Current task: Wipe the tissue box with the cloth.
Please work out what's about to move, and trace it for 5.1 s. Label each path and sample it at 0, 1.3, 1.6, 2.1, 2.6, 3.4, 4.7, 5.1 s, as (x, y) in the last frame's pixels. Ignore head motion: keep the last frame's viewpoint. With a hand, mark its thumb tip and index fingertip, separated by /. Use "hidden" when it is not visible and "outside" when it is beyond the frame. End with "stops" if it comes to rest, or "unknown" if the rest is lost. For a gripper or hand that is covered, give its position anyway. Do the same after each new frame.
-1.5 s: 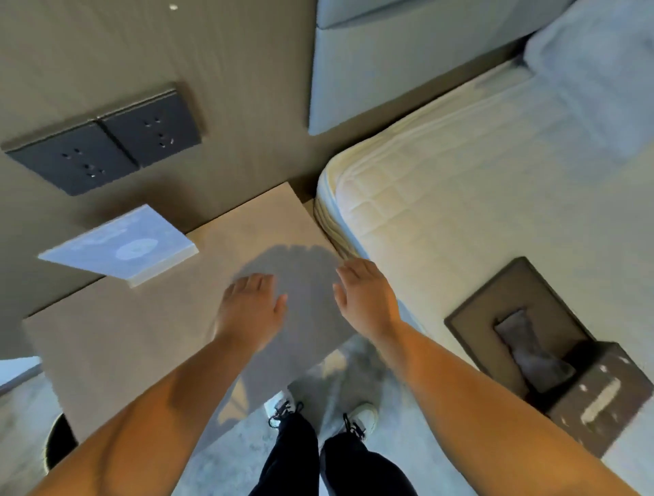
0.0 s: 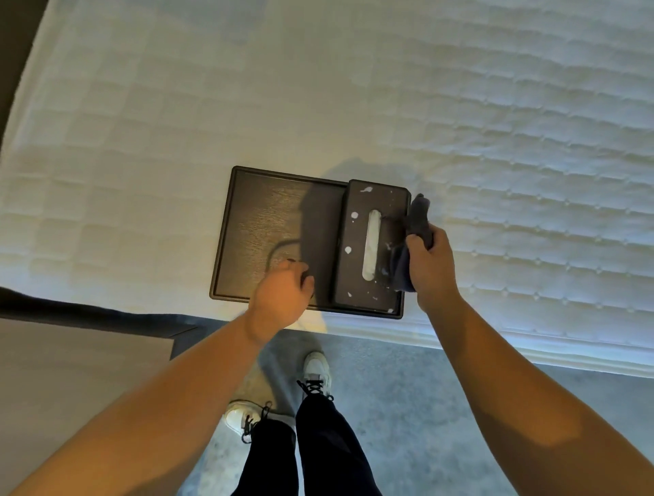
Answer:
dark brown tissue box: (371, 246) (317, 247) (312, 246) (318, 246) (318, 246) (318, 244) (311, 248) (316, 246)
dark gray cloth: (411, 241) (367, 208) (371, 224) (280, 230) (354, 189) (367, 196) (293, 223) (256, 279)
left hand: (310, 275)/(306, 266) (277, 245)/(279, 239) (250, 241)/(262, 240) (258, 247)/(274, 246) (258, 250)/(270, 247) (258, 250)/(266, 249) (246, 244)/(269, 251) (247, 248)/(268, 253)
right hand: (414, 237)/(414, 226) (370, 203)/(373, 187) (371, 215)/(374, 210) (294, 245)/(287, 212) (364, 191)/(368, 179) (375, 193)/(377, 181) (303, 226)/(305, 204) (272, 301)/(267, 278)

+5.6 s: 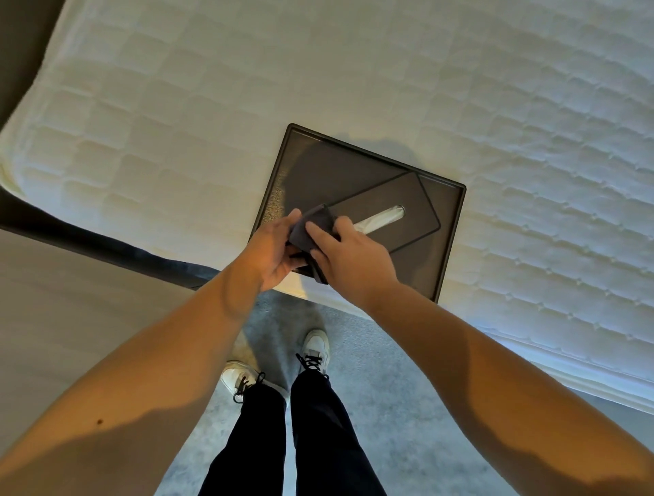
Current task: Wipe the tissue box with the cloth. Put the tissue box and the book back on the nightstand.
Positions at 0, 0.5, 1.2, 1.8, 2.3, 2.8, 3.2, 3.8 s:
dark brown tissue box: (370, 223) (371, 226) (378, 216) (347, 222) (285, 258) (110, 307) outside outside
dark gray cloth: (312, 233) (360, 254) (379, 237) (446, 202) (378, 213) (361, 247) stops
left hand: (300, 211)/(317, 225) (305, 212)/(317, 220) (325, 203)/(330, 210) (295, 218)/(301, 224) (218, 257)/(236, 251) (8, 343)/(53, 332) outside outside
right hand: (316, 250)/(314, 226) (362, 277)/(360, 253) (380, 258)/(379, 232) (449, 210)/(457, 191) (375, 208)/(376, 207) (146, 237)/(161, 230) outside outside

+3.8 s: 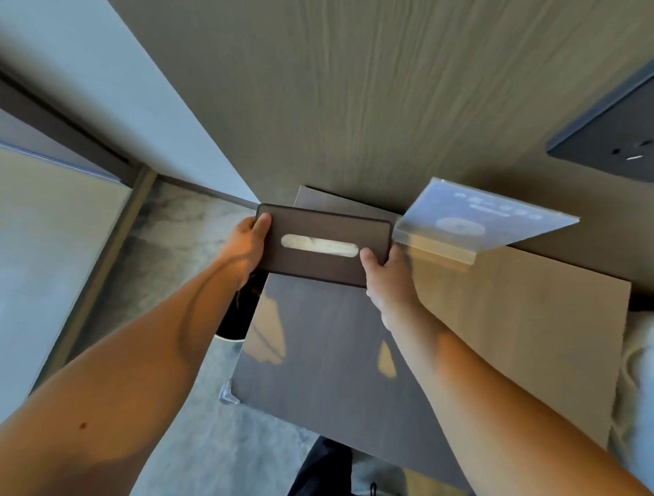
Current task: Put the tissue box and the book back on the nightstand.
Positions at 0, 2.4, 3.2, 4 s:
dark brown tissue box: (321, 245) (322, 197) stops
left hand: (268, 213)/(276, 228) (440, 356)/(420, 331) outside outside
right hand: (366, 246)/(378, 240) outside outside outside

